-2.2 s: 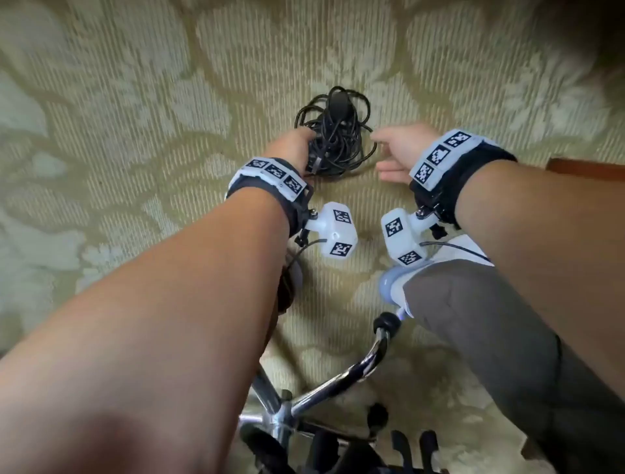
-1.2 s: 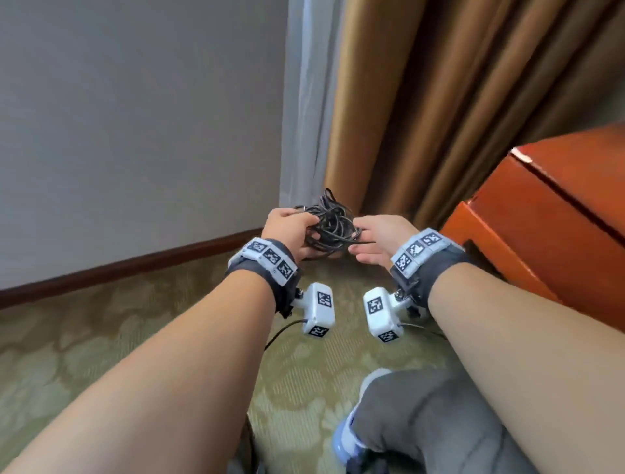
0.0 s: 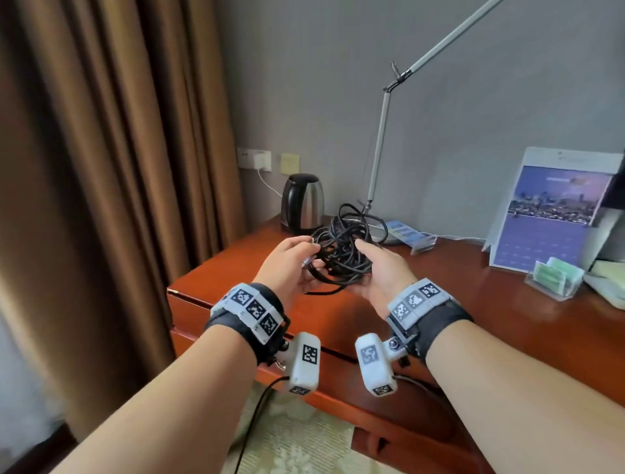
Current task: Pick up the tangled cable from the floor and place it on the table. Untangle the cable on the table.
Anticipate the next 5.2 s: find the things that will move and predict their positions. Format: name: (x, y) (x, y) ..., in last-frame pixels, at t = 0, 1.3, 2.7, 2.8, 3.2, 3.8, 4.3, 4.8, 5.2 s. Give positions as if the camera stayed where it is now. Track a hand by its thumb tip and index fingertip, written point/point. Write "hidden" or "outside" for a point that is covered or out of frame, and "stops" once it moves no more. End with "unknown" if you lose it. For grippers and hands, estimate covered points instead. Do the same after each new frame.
tangled black cable: (342, 250) (435, 241) (423, 248) (423, 248) (422, 253) (411, 261) (414, 263) (405, 263) (405, 262)
left hand: (315, 250)/(316, 242) (416, 226)/(422, 236) (411, 240)/(407, 231) (410, 237)/(408, 232) (412, 236)/(410, 240) (399, 237)/(393, 242) (409, 251)/(406, 244) (407, 249)/(406, 249) (398, 251)/(400, 248)
right hand: (354, 246)/(350, 247) (456, 237)/(441, 240) (444, 244)/(448, 231) (440, 246)/(447, 225) (437, 245)/(438, 241) (431, 248)/(434, 255) (435, 248)/(436, 253) (416, 255)/(419, 259) (423, 252)/(421, 257)

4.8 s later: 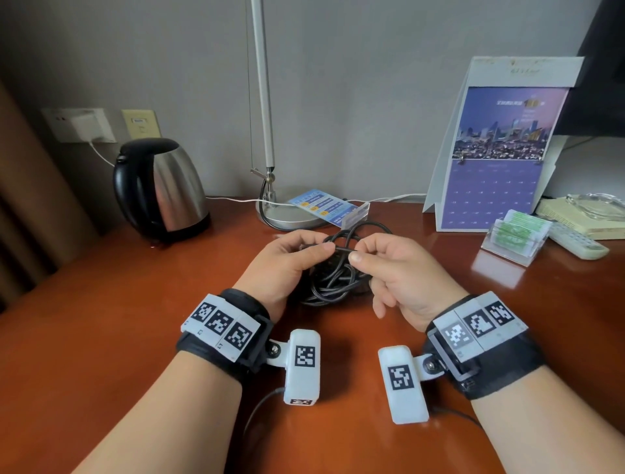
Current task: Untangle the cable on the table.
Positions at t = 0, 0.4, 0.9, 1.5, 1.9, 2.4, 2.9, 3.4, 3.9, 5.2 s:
tangled black cable: (335, 272) (334, 268) (336, 261) (337, 257) (334, 238) (342, 242) (331, 249) (315, 243) (310, 244) (342, 256)
left hand: (333, 249)/(333, 245) (321, 250)/(323, 243) (311, 258)/(315, 238) (324, 264)/(328, 225) (311, 241)/(329, 219) (338, 240)/(340, 221) (336, 246)/(326, 243) (299, 227)/(290, 231) (287, 222)/(282, 230) (325, 264)/(324, 243)
right hand: (349, 255)/(355, 262) (358, 246)/(357, 256) (381, 226)/(375, 236) (385, 223)/(372, 210) (380, 224)/(378, 231) (365, 238)/(357, 238) (350, 236)/(353, 274) (361, 235)/(348, 243) (353, 237)/(347, 248) (406, 222)/(389, 228)

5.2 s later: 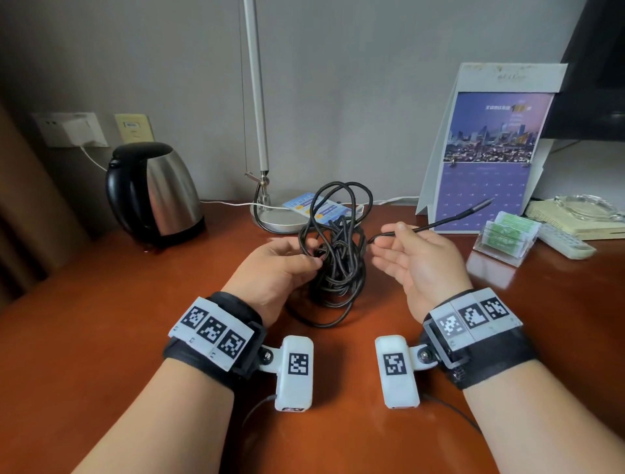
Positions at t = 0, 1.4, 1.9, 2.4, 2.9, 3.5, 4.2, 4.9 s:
tangled black cable: (337, 258) (344, 258) (348, 274) (351, 273) (346, 277) (349, 280) (337, 285) (358, 285)
left hand: (320, 266)/(319, 246) (294, 225)/(305, 228) (306, 217)/(323, 226) (349, 277)/(349, 264) (331, 285)/(337, 279) (339, 285)/(342, 266) (314, 241)/(308, 248) (313, 234)/(322, 240)
right hand: (400, 224)/(383, 230) (357, 255)/(377, 209) (350, 252)/(352, 251) (370, 228)/(366, 233) (393, 219)/(381, 227) (411, 199)/(400, 209) (385, 223)/(377, 231) (379, 220)/(367, 210)

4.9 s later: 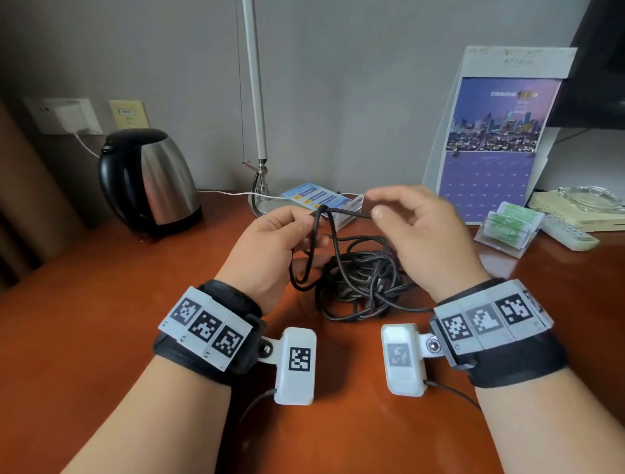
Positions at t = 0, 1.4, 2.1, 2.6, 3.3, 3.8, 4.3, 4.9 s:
tangled black cable: (356, 275) (375, 269) (371, 270) (372, 258) (374, 256) (353, 249) (378, 234) (386, 229)
left hand: (311, 223)/(320, 228) (255, 188)/(272, 199) (286, 197)/(300, 194) (310, 226)/(313, 210) (345, 266)/(345, 229) (341, 245)/(336, 214) (300, 219)/(298, 188) (289, 211)/(275, 195)
right hand: (379, 208)/(366, 198) (397, 209)/(391, 228) (356, 235)/(364, 221) (371, 225)/(363, 236) (371, 219)/(380, 226) (326, 277)/(332, 230) (394, 220)/(393, 231) (405, 211)/(407, 225)

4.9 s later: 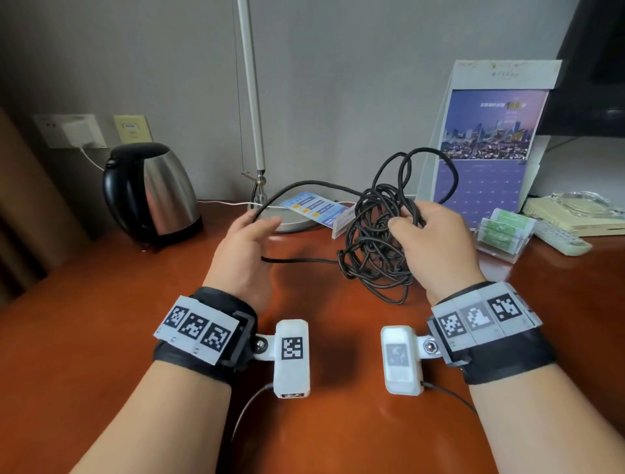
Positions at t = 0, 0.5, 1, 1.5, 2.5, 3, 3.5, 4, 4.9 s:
tangled black cable: (379, 237) (379, 237) (352, 259) (391, 240) (388, 235) (379, 227) (357, 260) (356, 278) (361, 272)
left hand: (285, 220)/(271, 205) (324, 235)/(313, 192) (323, 241)/(320, 228) (286, 233)/(291, 235) (314, 220)/(302, 219) (338, 244)/(319, 262) (310, 235)/(328, 254) (325, 241)/(343, 258) (319, 237)/(329, 249)
right hand: (397, 219)/(399, 233) (378, 219)/(377, 212) (357, 233)/(354, 225) (417, 208)/(414, 212) (411, 207)/(412, 209) (400, 200)/(402, 196) (394, 214)/(414, 184) (344, 252)/(348, 246) (365, 225)/(365, 223)

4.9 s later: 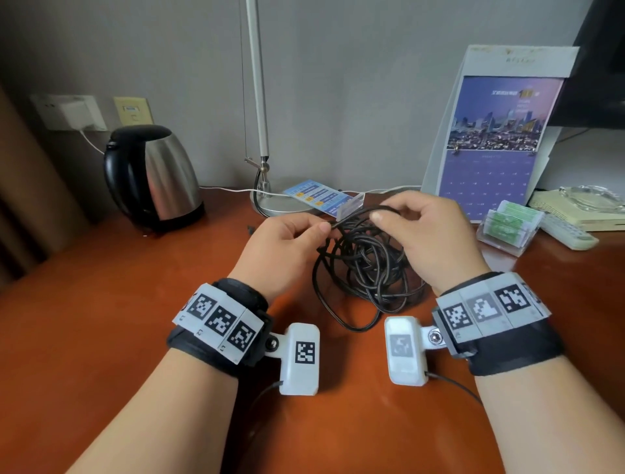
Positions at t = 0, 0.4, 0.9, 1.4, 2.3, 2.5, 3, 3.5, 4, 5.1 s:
tangled black cable: (366, 261) (367, 247) (355, 256) (346, 255) (344, 240) (321, 233) (319, 217) (339, 249) (344, 243) (341, 242)
left hand: (324, 225)/(334, 236) (306, 221)/(314, 233) (301, 223)/(307, 237) (288, 222)/(283, 223) (312, 231)/(320, 223) (300, 209)/(318, 206) (305, 211)/(296, 176) (275, 193)/(286, 216) (237, 180)/(236, 165) (337, 243)/(337, 200)
right hand: (371, 213)/(372, 211) (461, 193)/(457, 196) (431, 191)/(416, 191) (445, 182)/(451, 158) (323, 185)/(319, 132) (294, 237)/(313, 215) (319, 190)/(304, 194) (355, 121)/(376, 140) (393, 93)/(385, 142) (324, 106)/(307, 96)

